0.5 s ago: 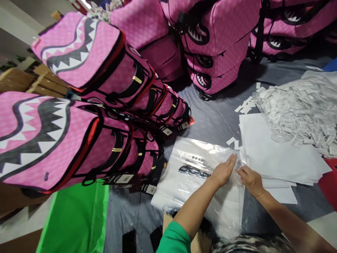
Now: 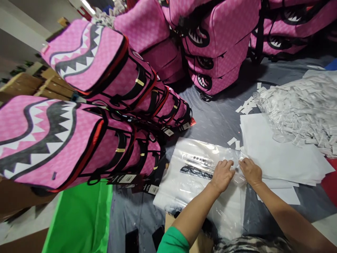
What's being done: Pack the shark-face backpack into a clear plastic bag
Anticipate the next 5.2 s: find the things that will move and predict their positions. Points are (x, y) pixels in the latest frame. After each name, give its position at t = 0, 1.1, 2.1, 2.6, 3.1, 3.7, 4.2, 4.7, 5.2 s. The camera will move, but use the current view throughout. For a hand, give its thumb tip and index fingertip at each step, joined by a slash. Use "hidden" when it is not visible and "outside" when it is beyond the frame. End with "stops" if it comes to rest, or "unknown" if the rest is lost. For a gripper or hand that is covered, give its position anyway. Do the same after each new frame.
left hand: (233, 172)/(232, 174) (233, 174)/(234, 176) (231, 173)/(238, 170) (234, 175)/(233, 176) (231, 175)/(236, 172) (230, 173)/(234, 170) (232, 175)/(233, 176) (229, 175)/(236, 171) (233, 177)/(232, 178)
right hand: (241, 162)/(239, 163) (242, 173)/(238, 173) (245, 163)/(242, 159) (241, 174)/(238, 176) (242, 162)/(240, 164) (242, 162)/(239, 162) (242, 173)/(238, 171) (242, 164)/(240, 165) (245, 162)/(242, 164)

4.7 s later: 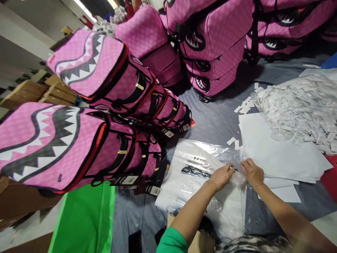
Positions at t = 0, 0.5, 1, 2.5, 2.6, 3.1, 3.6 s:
left hand: (229, 174)/(236, 170) (232, 176)/(232, 177) (230, 175)/(232, 176) (229, 173)/(233, 171) (230, 173)/(233, 172) (227, 182)/(228, 183) (228, 176)/(237, 167)
right hand: (241, 163)/(240, 164) (244, 161)/(241, 163) (241, 175)/(236, 175) (244, 161)/(240, 163) (243, 168)/(238, 169) (241, 159)/(238, 159) (238, 172)/(236, 174)

